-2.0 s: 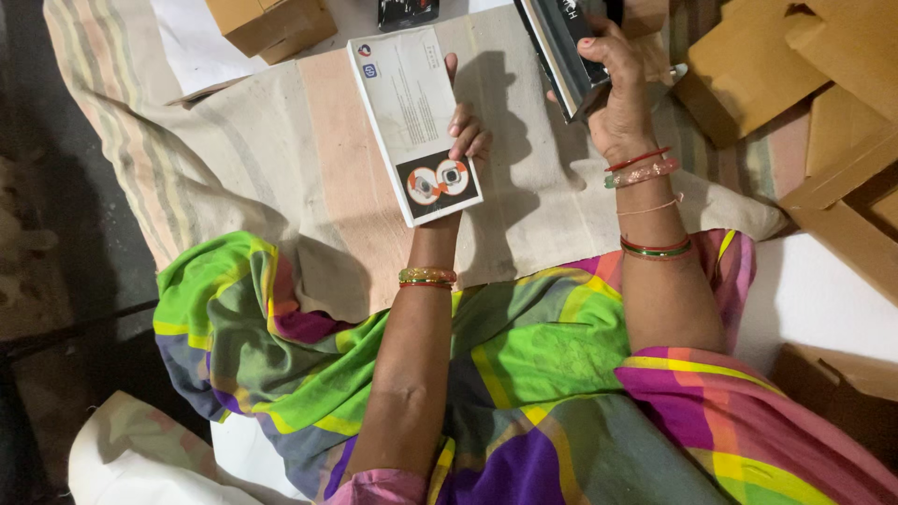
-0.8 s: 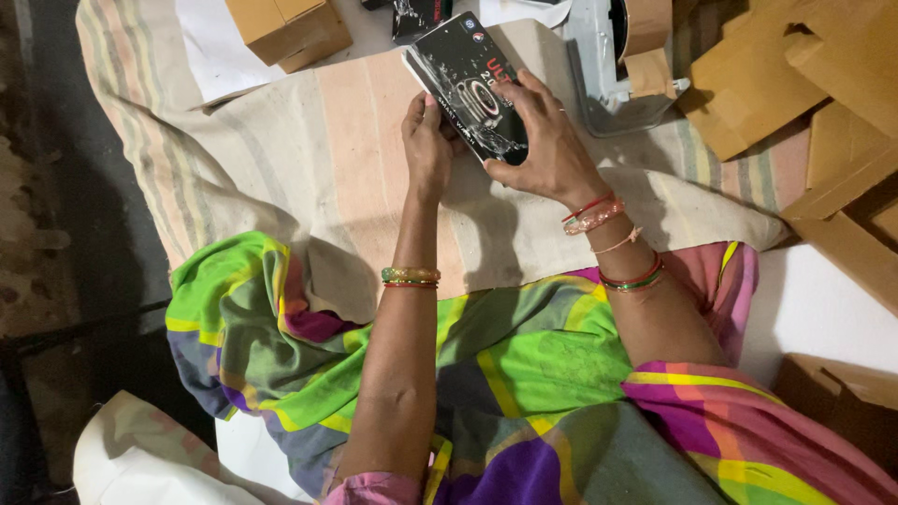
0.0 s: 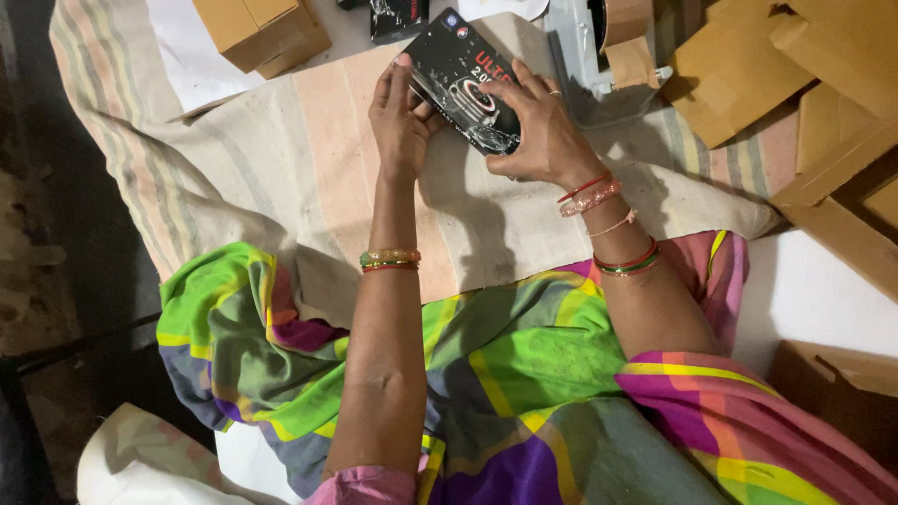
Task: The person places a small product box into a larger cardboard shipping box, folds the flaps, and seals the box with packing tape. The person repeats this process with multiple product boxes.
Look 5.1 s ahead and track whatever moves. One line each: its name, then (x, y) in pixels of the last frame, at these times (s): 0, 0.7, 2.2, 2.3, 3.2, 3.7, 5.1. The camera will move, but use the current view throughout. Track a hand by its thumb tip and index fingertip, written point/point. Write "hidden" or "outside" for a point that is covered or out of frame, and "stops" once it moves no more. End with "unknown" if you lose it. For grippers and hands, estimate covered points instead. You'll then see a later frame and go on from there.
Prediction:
black smartwatch box (lid): (466, 81) (468, 75) (458, 59) (411, 64) outside outside (488, 21)
brown cardboard shipping box: hidden hidden hidden outside (487, 62) (448, 34) (484, 23)
left hand: (399, 66)/(409, 65) (441, 87)/(415, 64) (419, 90)/(412, 68) (370, 102)/(381, 79) (456, 26)/outside (435, 88)/(391, 9) (476, 107)/(471, 44)
right hand: (491, 160)/(483, 82) (480, 94)/(499, 49) unknown

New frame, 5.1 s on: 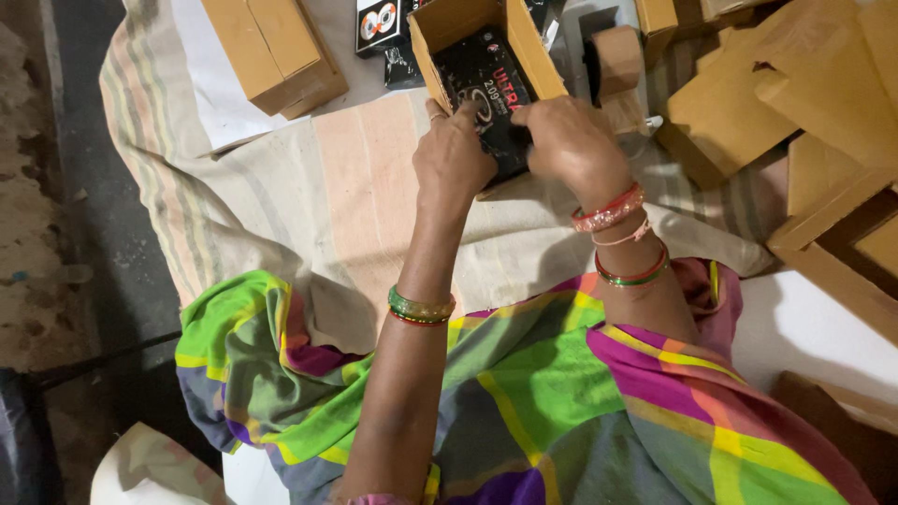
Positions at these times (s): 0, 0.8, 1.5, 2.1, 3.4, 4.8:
left hand: (479, 156)/(475, 101) (521, 121)/(458, 61) (416, 78)/(423, 22) (481, 63)/outside (498, 102)/(481, 62) (508, 100)/(476, 59)
right hand: (536, 145)/(515, 126) (529, 127)/(515, 113) (529, 128)/(537, 72) (537, 129)/(500, 47) (528, 161)/(509, 96) (639, 99)/(640, 97)

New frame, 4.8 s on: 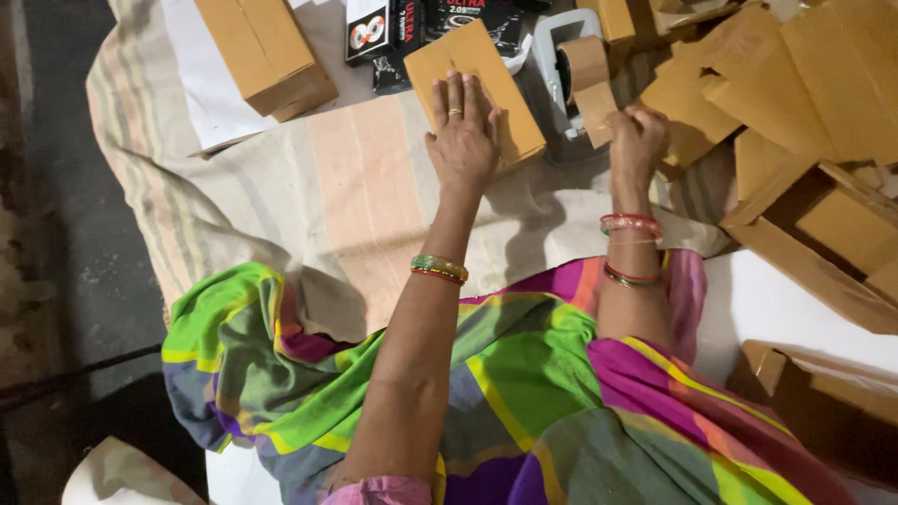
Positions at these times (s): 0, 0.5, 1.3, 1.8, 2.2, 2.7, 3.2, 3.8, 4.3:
strip of brown packing tape: (599, 115) (604, 144) (485, 101) (480, 92) stops
left hand: (496, 110)/(467, 74) (501, 118)/(467, 69) (510, 130)/(448, 70) (508, 132)/(437, 71) (509, 133)/(438, 71) (502, 137)/(464, 82) (494, 124)/(476, 80) (488, 123)/(459, 87) (500, 127)/(469, 85)
right hand: (610, 114)/(610, 113) (602, 148)/(610, 151) (486, 99)/(491, 95) (480, 104)/(492, 54) (494, 110)/(501, 99) (456, 125)/(462, 81) (489, 132)/(487, 129) (482, 126)/(498, 83) (506, 111)/(512, 72)

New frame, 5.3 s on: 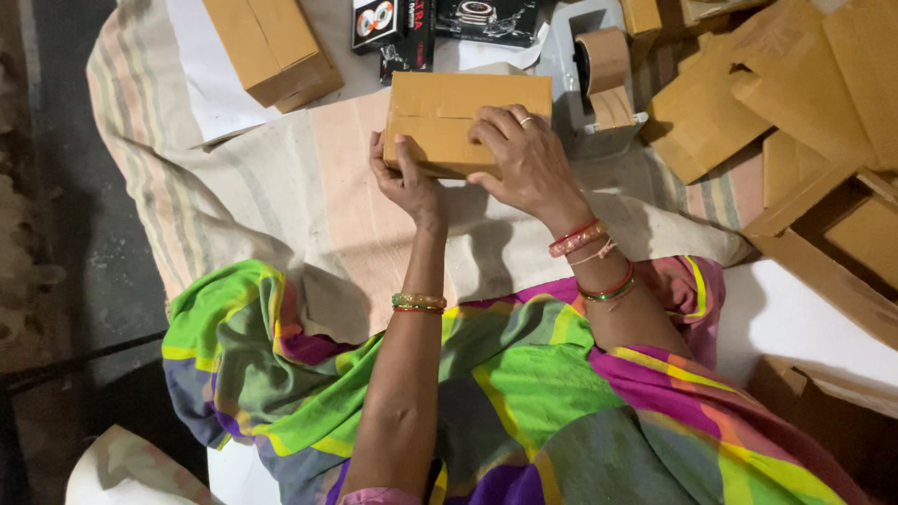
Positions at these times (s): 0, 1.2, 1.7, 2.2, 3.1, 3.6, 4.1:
brown cardboard shipping box: (467, 123) (489, 115) (491, 115) (492, 115) (485, 111) (483, 120) (477, 120)
strip of brown packing tape: hidden hidden hidden hidden (483, 88) (479, 104) (476, 119)
left hand: (397, 141)/(380, 131) (433, 148)/(431, 113) (434, 148)/(432, 116) (438, 110)/(393, 118) (379, 118)/(388, 116) (462, 134)/(454, 91) (460, 117)/(406, 91)
right hand: (478, 175)/(476, 135) (479, 147)/(534, 98) (497, 132)/(564, 87) (541, 105)/(570, 88) (567, 142)/(535, 102) (472, 158)/(473, 107) (468, 157)/(538, 105)

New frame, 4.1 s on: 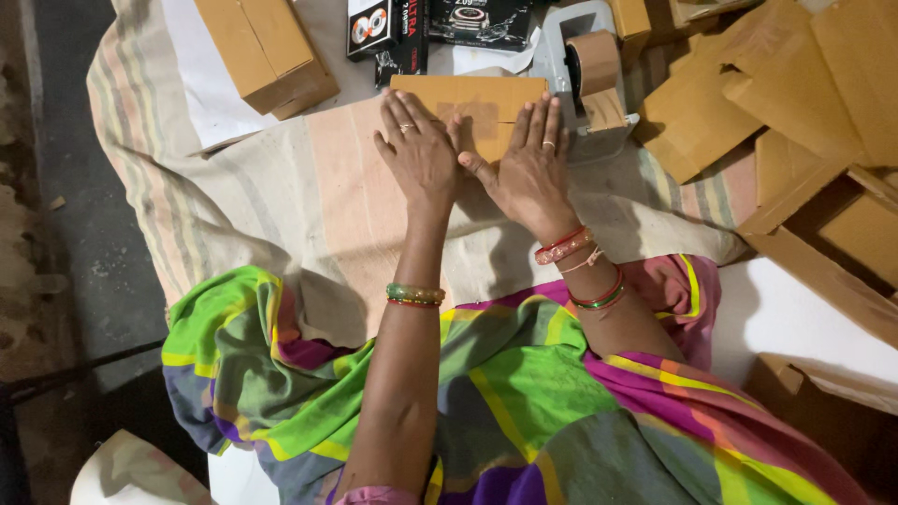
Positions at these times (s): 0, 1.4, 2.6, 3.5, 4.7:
brown cardboard shipping box: (470, 119) (274, 11) (257, 56) stops
black smartwatch box (lid): (401, 53) (401, 53) (411, 35) (382, 16) (452, 128)
left hand: (454, 116)/(398, 91) (274, 50)/outside (430, 80)/(386, 59) (378, 24)/(369, 30) (418, 155)/(384, 128)
right hand: (461, 157)/(532, 103) (541, 108)/(547, 78) (534, 111)/(532, 94) (534, 93)/(535, 73) (485, 190)/(505, 107)

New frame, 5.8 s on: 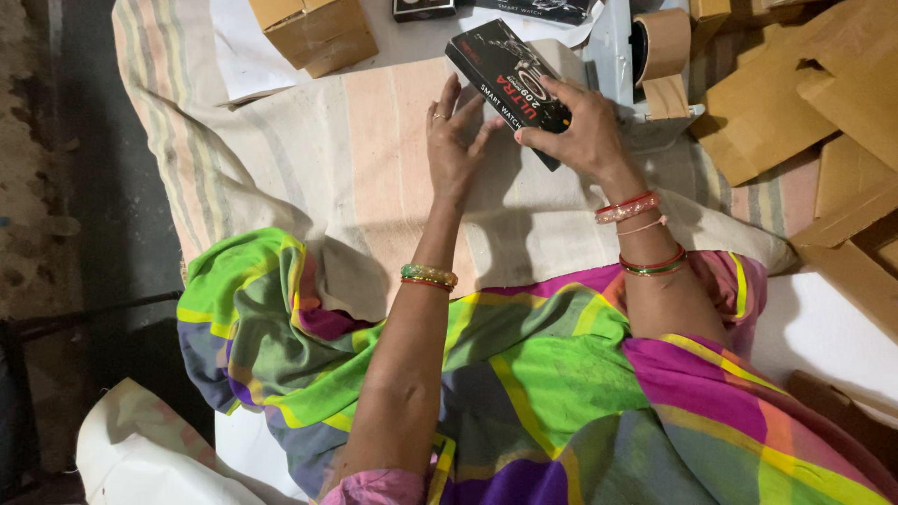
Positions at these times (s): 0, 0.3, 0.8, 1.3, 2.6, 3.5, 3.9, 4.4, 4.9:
black smartwatch box (lid): (511, 84) (500, 96) (515, 101) (523, 103) (512, 91) (512, 81) (550, 70) (558, 73) (559, 72)
left hand: (496, 122)/(482, 96) (470, 110)/(462, 86) (468, 123)/(464, 99) (482, 129)/(470, 103) (488, 113)/(491, 112) (458, 110)/(468, 97) (462, 109)/(454, 87) (453, 109)/(451, 86) (451, 107)/(445, 84)
right hand: (519, 140)/(544, 78) (521, 150)/(534, 80) (563, 99)/(541, 55) (503, 164)/(543, 68) (527, 137)/(526, 69) (525, 131)/(522, 72) (577, 92)/(548, 55) (598, 77)/(571, 57) (596, 86)/(567, 47)

